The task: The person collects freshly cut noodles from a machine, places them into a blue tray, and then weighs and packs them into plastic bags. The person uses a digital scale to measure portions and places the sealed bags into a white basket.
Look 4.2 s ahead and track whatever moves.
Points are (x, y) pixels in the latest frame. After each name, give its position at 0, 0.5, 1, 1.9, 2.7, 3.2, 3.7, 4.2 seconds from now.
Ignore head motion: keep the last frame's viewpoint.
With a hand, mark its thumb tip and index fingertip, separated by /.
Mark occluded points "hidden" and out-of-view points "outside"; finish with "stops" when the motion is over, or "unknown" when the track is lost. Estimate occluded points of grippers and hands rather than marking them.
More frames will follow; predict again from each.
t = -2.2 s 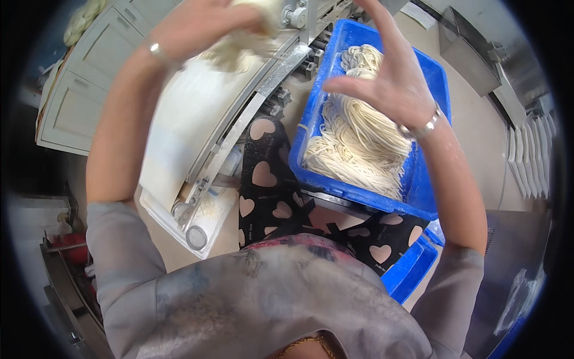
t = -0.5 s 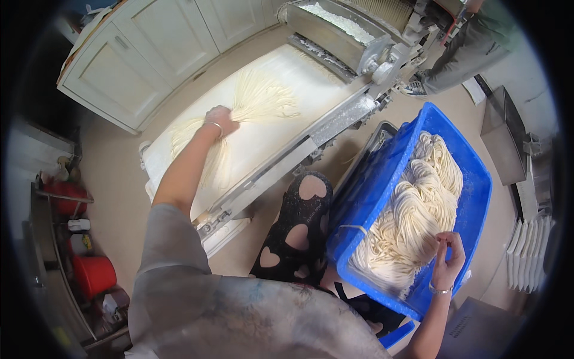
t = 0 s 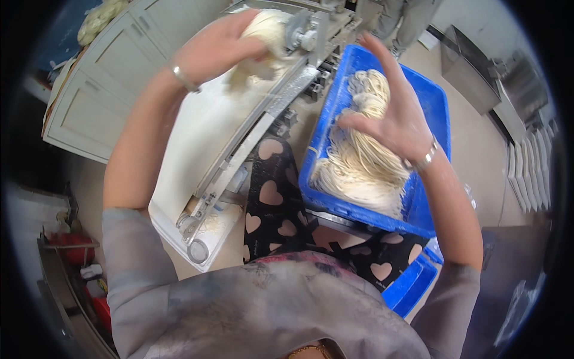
bundle of fresh noodles: (265, 40) (361, 188) (357, 188) (357, 188) (357, 188) hidden hidden hidden
bundle of fresh noodles: hidden (229, 79) (229, 79) (202, 114) (306, 52) (368, 189) (357, 188) (357, 188)
bundle of fresh noodles: hidden hidden hidden hidden hidden (226, 87) (226, 87) (198, 105)
left hand: (261, 50)/(268, 43) (326, 172)/(346, 166) (273, 105)/(260, 84) (208, 117)/(202, 114) (295, 35)/(307, 19) (342, 173)/(350, 165) (276, 106)/(260, 86) (207, 111)/(191, 104)
right hand: (344, 121)/(373, 43) (400, 197)/(393, 178) (398, 157)/(393, 151) (413, 152)/(407, 151) (355, 112)/(389, 46) (401, 204)/(397, 184) (408, 162)/(408, 156) (421, 161)/(417, 160)

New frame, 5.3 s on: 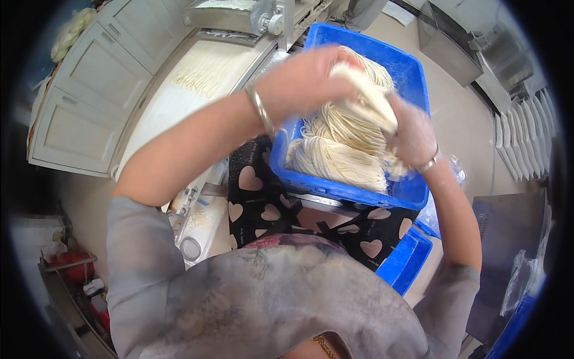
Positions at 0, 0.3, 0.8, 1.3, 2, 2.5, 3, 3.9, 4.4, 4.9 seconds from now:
thick bunch of fresh noodles: hidden (194, 80) (194, 80) (173, 112) (176, 78) (382, 93) (348, 98) (365, 107) (399, 102) (388, 112)
bundle of fresh noodles: (368, 97) (352, 169) (336, 168) stops
bundle of fresh noodles: hidden hidden hidden hidden (174, 52) (174, 52) (174, 52) (144, 81) (352, 91) hidden
left hand: (353, 98)/(358, 78) (322, 167)/(327, 153) (239, 99)/(228, 84) (179, 106)/(160, 102) (177, 86)/(172, 67) (384, 106)/(396, 72) (238, 81)/(210, 67) (178, 100)/(172, 95) (328, 92)/(339, 65) (417, 93)/(412, 77)
right hand: (381, 127)/(380, 102) (390, 171)/(383, 153) (315, 169)/(302, 148) (329, 136)/(325, 139) (342, 114)/(340, 97) (362, 88)/(367, 72) (382, 105)/(383, 113) (378, 99)/(374, 105) (399, 87)/(383, 80) (425, 102)/(397, 79)

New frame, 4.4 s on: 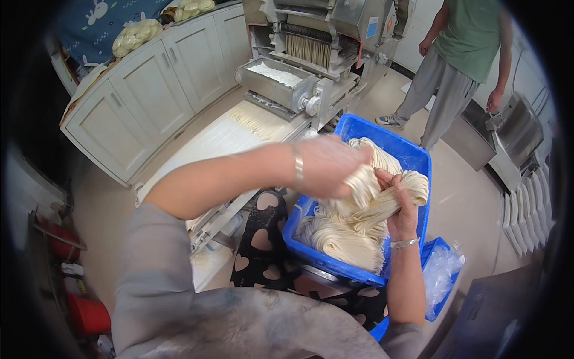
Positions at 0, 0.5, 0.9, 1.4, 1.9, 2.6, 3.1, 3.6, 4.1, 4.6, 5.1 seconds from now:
thick bunch of fresh noodles: (395, 197) (385, 204) (375, 196) (361, 188) (361, 192) (373, 194) (386, 204) (393, 197) (399, 197) (369, 188) (333, 172)
bundle of fresh noodles: (258, 121) (258, 121) (258, 121) (219, 141) (211, 155) (236, 117) (398, 182) hidden hidden hidden hidden
left hand: (341, 184)/(354, 163) (415, 188)/(415, 174) (344, 157)/(343, 133) (229, 145)/(207, 131) (215, 161)/(211, 159) (232, 108)/(234, 94) (389, 184)/(402, 170) (413, 176)/(413, 164) (399, 173)/(391, 154) (360, 143)/(371, 151) (342, 137)/(363, 138)
right hand: (401, 183)/(389, 175) (422, 195)/(403, 174) (409, 197)/(399, 178) (410, 197)/(405, 184) (404, 195)/(398, 182) (404, 194)/(393, 183) (409, 182)/(394, 169) (402, 189)/(383, 172) (407, 179)/(390, 167) (378, 155)/(377, 160) (455, 239)/(449, 240)

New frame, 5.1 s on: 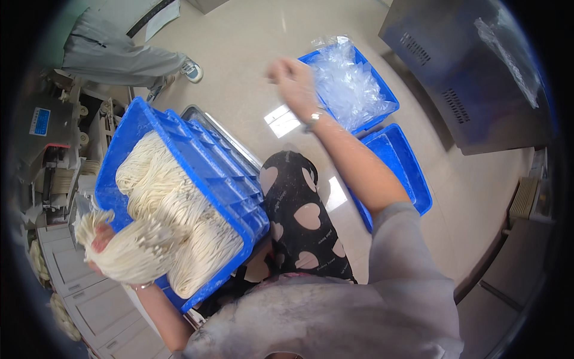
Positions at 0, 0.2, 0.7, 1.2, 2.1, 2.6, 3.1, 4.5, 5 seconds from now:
clear plastic bag: hidden (353, 108) (345, 115) (153, 163) (152, 202) (153, 215) (142, 219) (155, 219) (145, 227)
thick bunch of fresh noodles: (130, 247) (133, 259) (133, 262) (129, 283) (152, 232) (188, 246) (184, 251) (168, 216) (168, 216)
bundle of fresh noodles: (122, 264) (122, 264) (122, 264) (122, 264) (122, 264) (122, 264) (122, 264) (160, 301) (135, 326)
left hand: (91, 264)/(95, 225) (96, 271)/(97, 237) (102, 268)/(100, 242) (98, 297)/(97, 258) (137, 242)/(129, 204) (154, 208)/(152, 203) (147, 213)/(149, 210) (163, 302)/(160, 305) (133, 334)/(125, 326)
right hand: (272, 70)/(272, 78) (343, 124)/(342, 121) (339, 138)/(336, 133) (157, 220)/(139, 211) (143, 237)/(137, 208) (182, 246)/(163, 208) (169, 253)/(154, 203) (143, 204)/(145, 189) (147, 202)/(147, 196)

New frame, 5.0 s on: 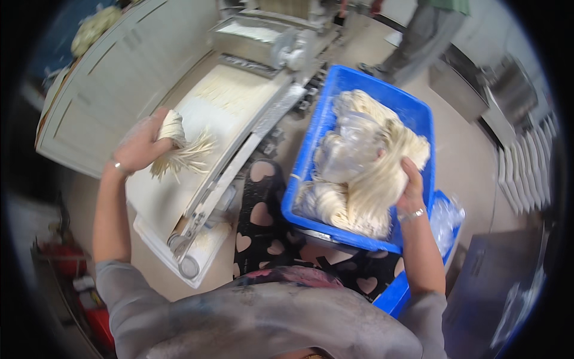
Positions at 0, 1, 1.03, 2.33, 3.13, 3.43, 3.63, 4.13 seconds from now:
clear plastic bag: (352, 145) (354, 123) (352, 122) (355, 136) (364, 127) (367, 130) hidden hidden
thick bunch of fresh noodles: (386, 175) (400, 178) (398, 178) (396, 177) (387, 180) (396, 181) (407, 186) hidden
bundle of fresh noodles: (176, 142) (405, 165) (402, 164) hidden hidden hidden hidden hidden
bundle of fresh noodles: (235, 90) (235, 90) (235, 90) (163, 162) (411, 166) (415, 170) (422, 186) hidden
left hand: (171, 144)/(172, 125) (435, 149)/(434, 128) (431, 149)/(435, 125) (164, 162)/(157, 153) (417, 143)/(411, 126) (425, 143)/(421, 130) (440, 163)/(444, 137) (371, 151)/(380, 139)
right hand: (405, 160)/(386, 146) (433, 162)/(409, 146) (434, 162)/(409, 146) (429, 159)/(410, 147) (414, 144)/(395, 132) (418, 146)/(400, 131) unknown

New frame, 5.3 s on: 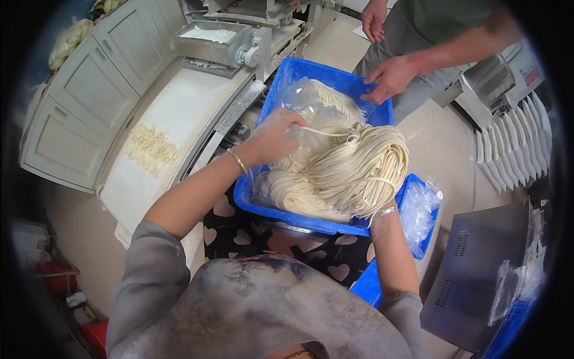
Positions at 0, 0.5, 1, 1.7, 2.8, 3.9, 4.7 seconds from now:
clear plastic bag: (309, 109) (376, 64) stops
thick bunch of fresh noodles: hidden (359, 168) (376, 166) (406, 119) (358, 131) (379, 83) (379, 83)
bundle of fresh noodles: (296, 196) (296, 196) (296, 196) (296, 196) (296, 196) (296, 196) (321, 187)
left hand: (301, 133)/(301, 125) (339, 134)/(325, 123) (379, 195)/(353, 126) (403, 154)/(373, 69) (389, 118)/(373, 111) (264, 151)/(268, 140) (242, 202)/(264, 181)

